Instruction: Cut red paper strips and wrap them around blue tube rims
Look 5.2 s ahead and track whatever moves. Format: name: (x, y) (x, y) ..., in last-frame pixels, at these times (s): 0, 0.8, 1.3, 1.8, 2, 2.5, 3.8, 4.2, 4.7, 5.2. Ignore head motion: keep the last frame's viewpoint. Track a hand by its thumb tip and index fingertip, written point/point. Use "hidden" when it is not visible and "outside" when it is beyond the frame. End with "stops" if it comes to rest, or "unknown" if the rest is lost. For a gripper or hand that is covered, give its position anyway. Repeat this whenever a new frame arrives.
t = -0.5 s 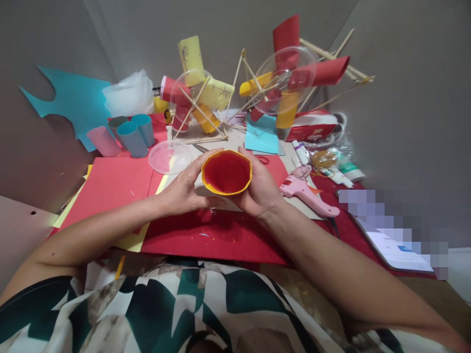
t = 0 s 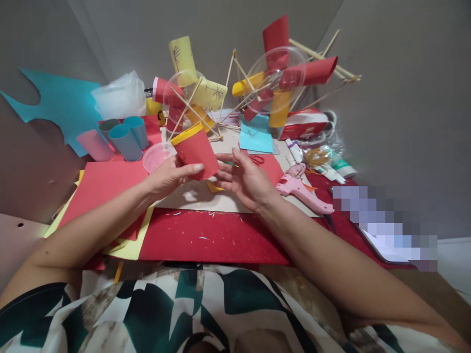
red paper tube with yellow rim: (196, 152) (207, 177) (189, 158) (190, 157) (190, 158) (191, 162) (106, 162) (106, 162) (108, 156) (108, 156)
left hand: (206, 167)/(208, 160) (206, 197)/(209, 164) (196, 173)/(200, 165) (201, 181)/(202, 167) (202, 186)/(199, 165) (207, 191)/(202, 171) (121, 175)/(112, 158) (106, 172)/(91, 152) (176, 212)/(189, 201) unknown
right hand: (227, 146)/(219, 158) (199, 198)/(206, 146) (222, 154)/(222, 153) (213, 164)/(218, 177) (214, 169)/(217, 177) (213, 167)/(214, 177) (196, 187)/(197, 182) (197, 186)/(197, 183) (202, 179)/(198, 166) (170, 236)/(161, 192)

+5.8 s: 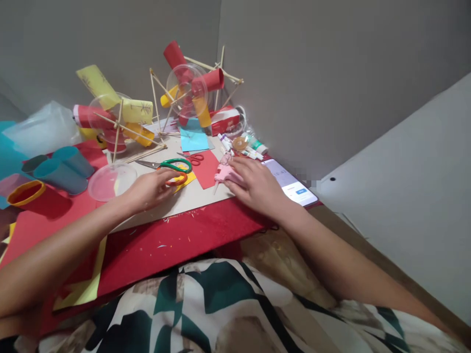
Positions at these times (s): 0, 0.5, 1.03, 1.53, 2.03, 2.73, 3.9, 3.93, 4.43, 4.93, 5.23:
pink hot glue gun: (227, 175) (226, 171) (270, 134) (223, 144) (233, 148) (236, 158) (244, 174) stops
yellow paper scrap with curved cutout: (187, 179) (187, 179) (187, 179) (187, 179) (187, 179) (187, 179) (187, 179) (187, 179) (187, 179) (187, 179) (154, 193)
scissors with green and orange handles: (169, 167) (169, 167) (169, 167) (169, 167) (169, 167) (169, 167) (169, 167) (169, 167) (162, 168) (160, 164) (152, 165)
left hand: (177, 187)/(184, 178) (192, 189)/(194, 185) (213, 195)/(214, 176) (209, 194)/(209, 182) (203, 189)/(201, 194) (205, 193)/(201, 195) (207, 195)/(202, 197) (207, 194)/(202, 196) (184, 182)/(188, 175) (171, 159)/(179, 143) (172, 162)/(181, 146)
right hand: (224, 183)/(224, 167) (232, 177)/(232, 169) (243, 146)/(241, 140) (206, 159)/(209, 161) (226, 159)/(228, 159) (232, 165)/(236, 160) (203, 166)/(200, 159) (204, 166)/(201, 159) (195, 190)/(195, 184) (178, 197)/(178, 185) (181, 187)/(182, 189)

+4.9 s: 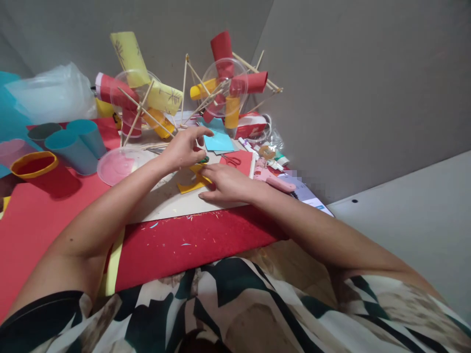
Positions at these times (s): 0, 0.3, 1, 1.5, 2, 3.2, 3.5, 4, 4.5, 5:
yellow paper scrap with curved cutout: (191, 183) (187, 186) (185, 197) (208, 210) (214, 177) (151, 195) (166, 212) (170, 191) (165, 196) (160, 190)
scissors with green and orange handles: (184, 156) (174, 155) (175, 161) (170, 165) (181, 174) stops
left hand: (201, 153)/(212, 137) (200, 156)/(212, 141) (199, 167)/(213, 155) (208, 173)/(211, 169) (216, 174)/(212, 177) (148, 187)/(152, 175) (167, 197)/(169, 186) (162, 197)/(161, 196) (143, 174)/(154, 182) (156, 194)/(159, 188)
right hand: (201, 194)/(200, 181) (203, 183)/(201, 186) (192, 189)/(189, 194) (229, 181)/(235, 178) (243, 174)/(237, 177) (152, 311)/(141, 306) (174, 199)/(178, 198) (172, 184)/(183, 194) (184, 196)/(170, 195) (169, 200)/(174, 197)

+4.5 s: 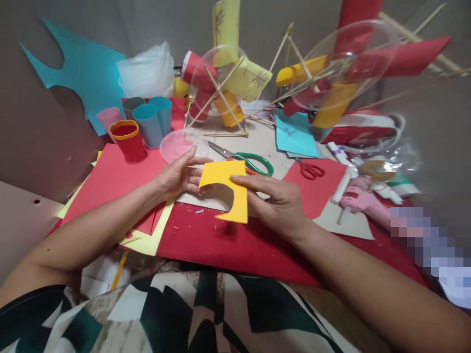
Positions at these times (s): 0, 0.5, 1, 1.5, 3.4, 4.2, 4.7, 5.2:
blue paper tube: (149, 126) (149, 126) (149, 126) (149, 126) hidden (253, 156) (242, 163) (231, 165)
yellow paper scrap with curved cutout: (228, 180) (222, 173) (210, 195) (135, 186) (109, 178) stops
left hand: (205, 153)/(212, 164) (213, 176)/(215, 172) (215, 184)/(213, 182) (143, 177)/(148, 166) unknown
right hand: (244, 188)/(230, 182) (228, 186)/(229, 185) (220, 204)/(227, 211) (225, 195)/(225, 201) (227, 195)/(223, 203) (231, 191)/(259, 131) (231, 201)/(247, 141) (263, 168)/(273, 135)

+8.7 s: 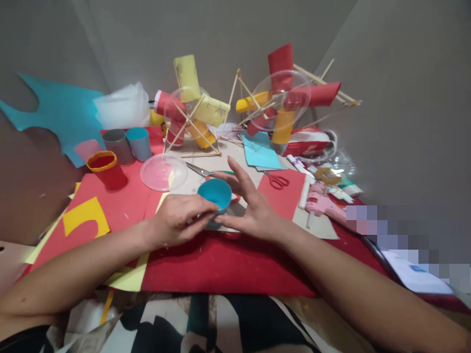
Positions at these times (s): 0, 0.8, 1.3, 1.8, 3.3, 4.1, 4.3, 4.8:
blue paper tube: (214, 200) (215, 196) (211, 194) (207, 192) (218, 201) (213, 206) stops
large red paper sheet: (114, 208) (114, 208) (114, 208) (114, 208) (114, 208) (114, 208) (108, 226) (109, 218)
left hand: (212, 214)/(221, 210) (217, 224)/(210, 171) (215, 216)/(210, 170) (214, 211)/(208, 177) (107, 243)/(112, 221) (71, 301)/(88, 278) (60, 288)/(74, 272) (54, 269)/(69, 260)
right hand: (214, 219)/(228, 155) (212, 212)/(230, 157) (212, 214)/(224, 157) (215, 210)/(219, 160) (212, 220)/(227, 165) unknown

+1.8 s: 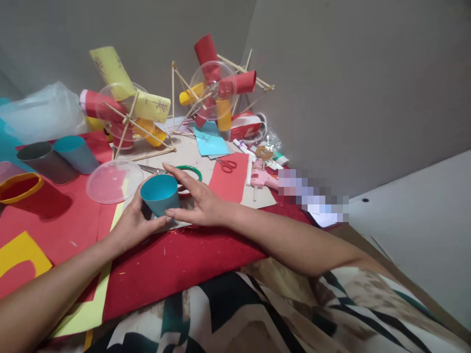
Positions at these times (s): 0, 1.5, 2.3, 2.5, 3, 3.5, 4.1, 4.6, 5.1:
blue paper tube: (160, 198) (171, 204) (168, 211) stops
large red paper sheet: (59, 240) (59, 240) (59, 240) (67, 251) (69, 240) (83, 238) (61, 239) (72, 243) (78, 243)
left hand: (172, 214)/(161, 182) (43, 294)/(53, 262) outside/(35, 341) outside/(9, 344) outside (36, 341)/(53, 304) (22, 334)/(41, 305) (18, 342)/(42, 315) outside/(28, 328)
right hand: (168, 215)/(159, 165) (170, 224)/(169, 168) unknown

